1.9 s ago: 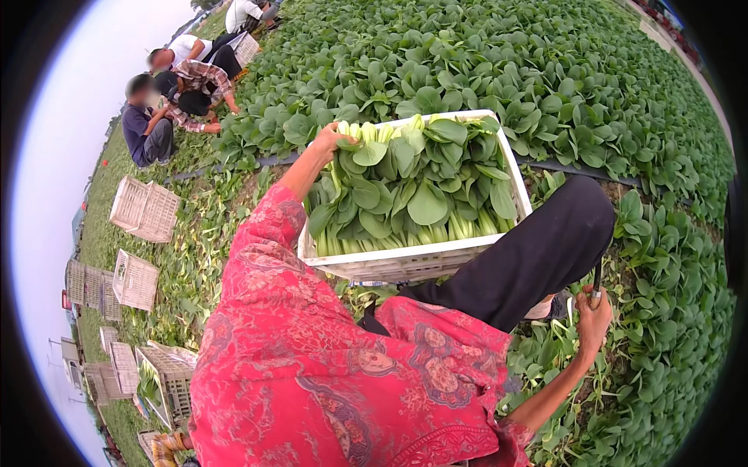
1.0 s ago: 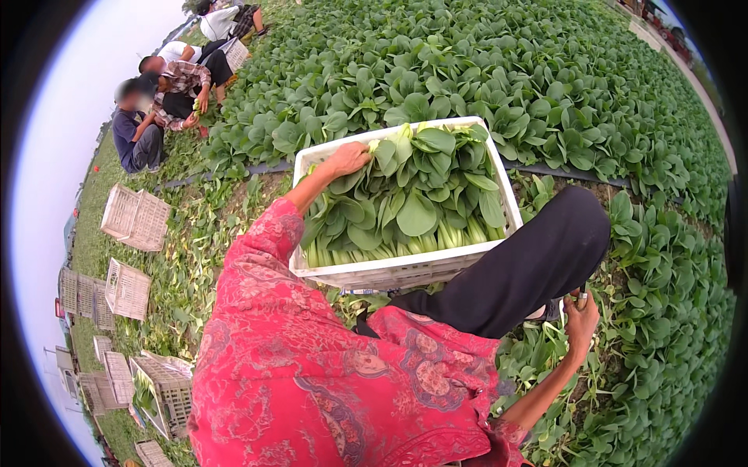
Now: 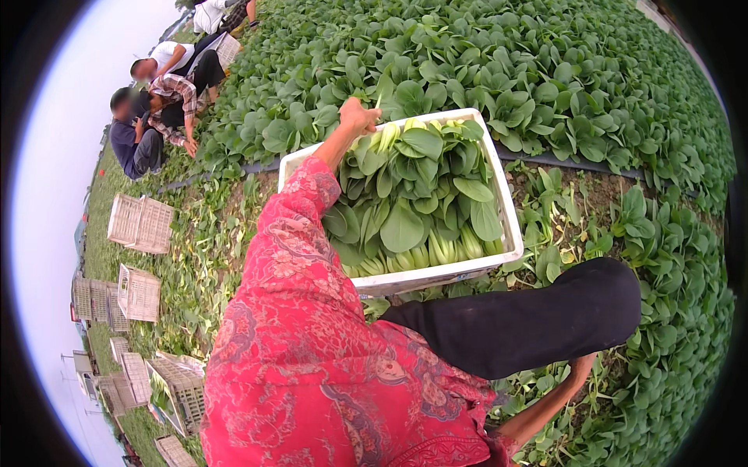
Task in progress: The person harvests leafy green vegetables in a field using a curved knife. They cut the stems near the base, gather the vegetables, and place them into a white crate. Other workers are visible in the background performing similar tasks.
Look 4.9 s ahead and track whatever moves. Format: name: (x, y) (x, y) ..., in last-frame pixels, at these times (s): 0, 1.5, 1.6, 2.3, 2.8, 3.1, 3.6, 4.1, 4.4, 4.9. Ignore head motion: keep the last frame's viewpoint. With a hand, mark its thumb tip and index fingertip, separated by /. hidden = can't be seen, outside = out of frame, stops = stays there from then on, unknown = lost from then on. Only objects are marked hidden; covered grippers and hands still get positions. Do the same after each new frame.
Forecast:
curved harvesting knife: hidden hidden hidden hidden hidden hidden (599, 326) (626, 296) (628, 277) (622, 276)
left hand: (379, 112)/(371, 112) (371, 141)/(361, 132) (384, 134)/(377, 128) (395, 128)/(393, 121) (425, 156)/(422, 134) (409, 146)/(403, 141) (577, 173)/(588, 175) (633, 265)/(637, 274) (633, 248)/(636, 250) (629, 244)/(633, 245)
right hand: (577, 335)/(588, 329) (578, 319)/(583, 312) (579, 319)/(585, 311) (601, 314)/(601, 312) (593, 323)/(593, 321) (598, 326)/(597, 322) (590, 342)/(583, 336) (620, 304)/(613, 303) (623, 281)/(618, 284) (618, 280)/(615, 283)

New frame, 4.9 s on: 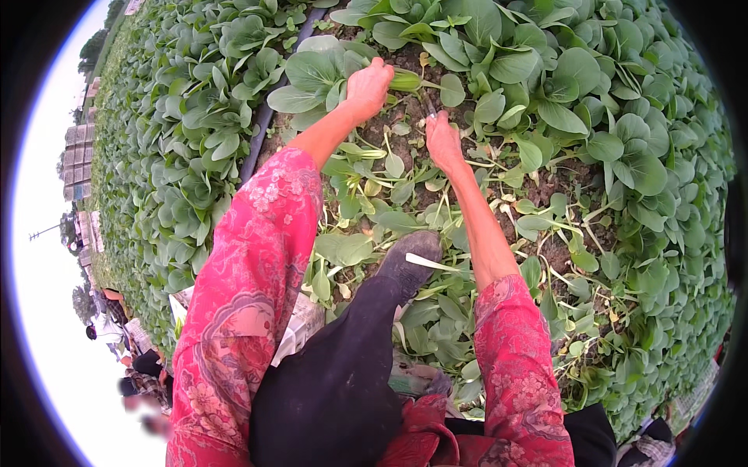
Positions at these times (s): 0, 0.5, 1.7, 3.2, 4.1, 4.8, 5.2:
curved harvesting knife: (428, 105) (504, 150) (400, 137) (367, 112) (360, 110) (459, 126) (505, 158)
bunch of bok choy: (390, 78) (412, 143) (340, 135) (323, 115) (315, 116) (393, 176) (438, 216)
left hand: (380, 82)/(384, 74) (397, 143)/(405, 131) (333, 143)/(343, 129) (313, 129)/(318, 108) (306, 133)/(308, 115) (361, 175)/(375, 161) (422, 219)/(425, 181)
right hand: (428, 118)/(434, 121) (465, 175)/(475, 161) (410, 149)/(421, 163) (367, 125)/(374, 135) (358, 130)/(367, 138) (416, 173)/(438, 135) (449, 196)/(466, 178)

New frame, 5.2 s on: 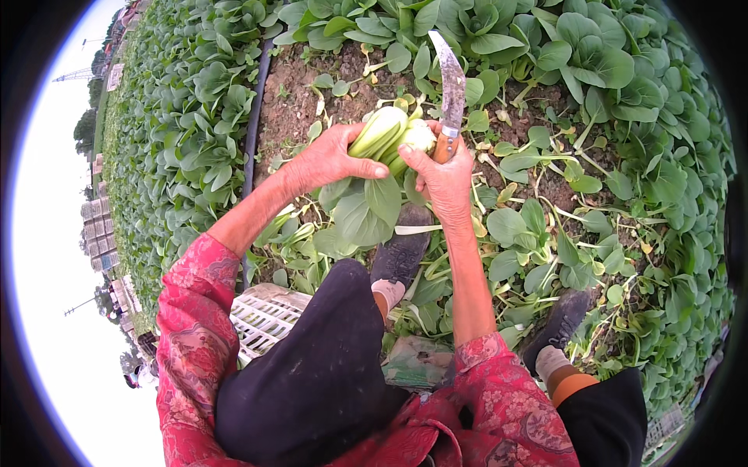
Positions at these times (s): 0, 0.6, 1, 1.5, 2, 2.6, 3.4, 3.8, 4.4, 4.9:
curved harvesting knife: (452, 96) (468, 123) (458, 129) (477, 124) (588, 129) (497, 118) (520, 137) (478, 109) (497, 134) (510, 109)
bunch of bok choy: (380, 158) (402, 163) (407, 175) (425, 168) (478, 153) (444, 139) (435, 110) (427, 85) (417, 127) (435, 141)
left hand: (385, 175)/(387, 144) (407, 167)/(417, 136) (412, 184)/(425, 157) (430, 175)/(433, 139) (473, 183)/(494, 116) (453, 142)/(457, 117) (425, 123)/(450, 93) (415, 81)/(439, 64) (400, 140)/(420, 111) (434, 157)/(444, 115)
right hand: (404, 146)/(425, 130) (448, 172)/(455, 155) (464, 175)/(464, 165) (443, 168)/(459, 146) (494, 173)/(527, 134) (478, 150)/(475, 142) (506, 165)/(510, 169) (476, 123)/(482, 129) (474, 162)/(480, 158) (476, 150)/(483, 144)

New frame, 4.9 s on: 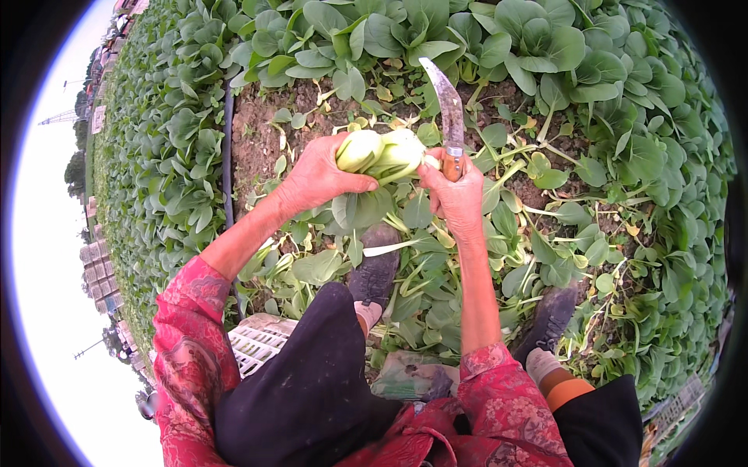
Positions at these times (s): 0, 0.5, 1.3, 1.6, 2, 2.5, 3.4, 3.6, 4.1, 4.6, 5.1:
curved harvesting knife: (451, 117) (479, 129) (478, 93) (478, 96) (471, 91) (480, 102) (524, 148) (489, 138) (138, 285) (91, 302) (177, 346)
bunch of bok choy: (376, 166) (397, 130) (431, 77) (427, 80) (422, 82) (426, 86) (405, 228) (365, 274) (248, 357) (219, 382) (198, 448)
left hand: (375, 183)/(380, 139) (392, 144)/(414, 109) (412, 70)/(427, 62) (408, 75)/(423, 65) (406, 80)/(417, 72) (406, 86)/(419, 76) (390, 256)/(397, 212) (364, 301)/(365, 241) (280, 392)/(210, 314) (224, 438)/(175, 379) (192, 449)/(183, 441)
right hand: (420, 166)/(429, 158) (457, 150)/(463, 167) (472, 110)/(483, 119) (473, 113)/(481, 122) (467, 111)/(481, 113) (477, 120)/(488, 125) (488, 201)/(485, 170) (440, 230)/(453, 190) (222, 353)/(231, 310) (142, 331)/(161, 311) (201, 372)/(211, 352)

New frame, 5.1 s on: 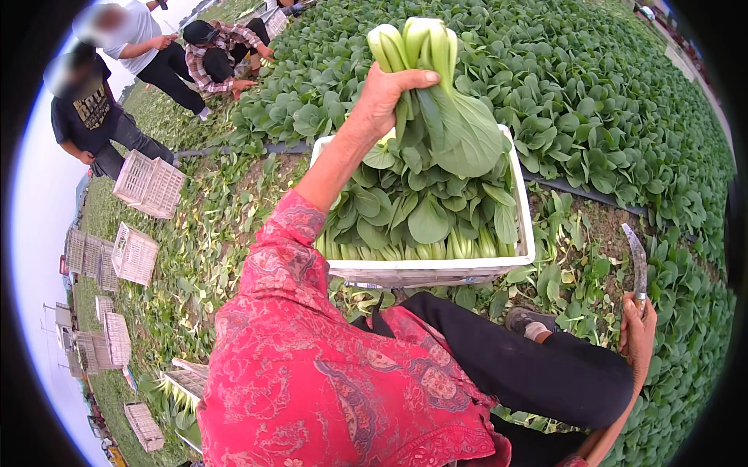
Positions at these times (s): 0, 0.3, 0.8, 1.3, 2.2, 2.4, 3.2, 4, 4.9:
curved harvesting knife: (638, 266) (629, 262) (623, 263) (615, 265) (613, 262) (612, 262) (615, 262) (676, 324) (508, 410)
bunch of bok choy: (430, 93) (353, 165) (343, 161) (327, 167) (335, 166) (348, 167) (349, 165) hidden hidden
left hand: (438, 84)/(440, 64) (362, 151)/(358, 142) (349, 145)/(345, 146) (318, 155)/(307, 141) (333, 153)/(321, 142) (339, 158)/(330, 146) (337, 153)/(336, 144) (510, 216)/(529, 212) (496, 218)/(501, 218)
right hand: (631, 298)/(627, 300) (624, 295)/(622, 296) (618, 299)/(620, 296) (613, 300)/(615, 291) (614, 294)/(616, 294) (612, 293)/(615, 288) (613, 296)/(618, 283) (654, 323)/(650, 324) (492, 405)/(493, 411)

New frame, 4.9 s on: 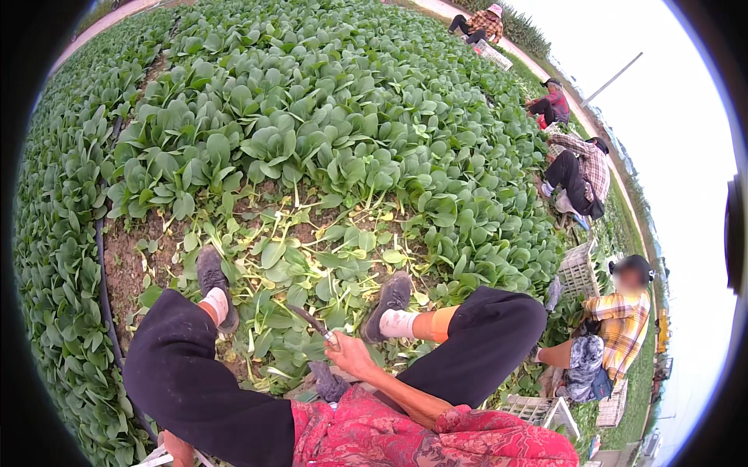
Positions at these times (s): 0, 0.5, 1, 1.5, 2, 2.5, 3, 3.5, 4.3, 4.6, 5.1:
curved harvesting knife: (318, 326) (284, 376) (274, 359) (254, 282) (427, 117) (390, 202) (355, 236) (369, 204) (386, 209) (397, 201) (351, 195)
small bok choy plant: hidden hidden hidden hidden hidden hidden (357, 176) (338, 178) (349, 184) (365, 210) (325, 174)
left hand: (183, 427)/(179, 419) (180, 421)/(175, 413) (179, 403)/(174, 397) (181, 427)/(175, 424) (78, 247)/(71, 223) (174, 226)/(180, 207) (339, 224)/(346, 221) (345, 181)/(351, 181) (347, 187)/(353, 183) (358, 217)/(365, 200) (333, 177)/(334, 169)
right hand: (323, 351)/(328, 341) (299, 389)/(306, 381) (288, 364)/(290, 360) (265, 304)/(269, 295) (430, 151)/(427, 160) (400, 208)/(401, 216) (364, 238)/(368, 243) (370, 216)/(375, 220) (377, 224)/(380, 224) (380, 214)/(381, 216) (355, 207)/(357, 210)

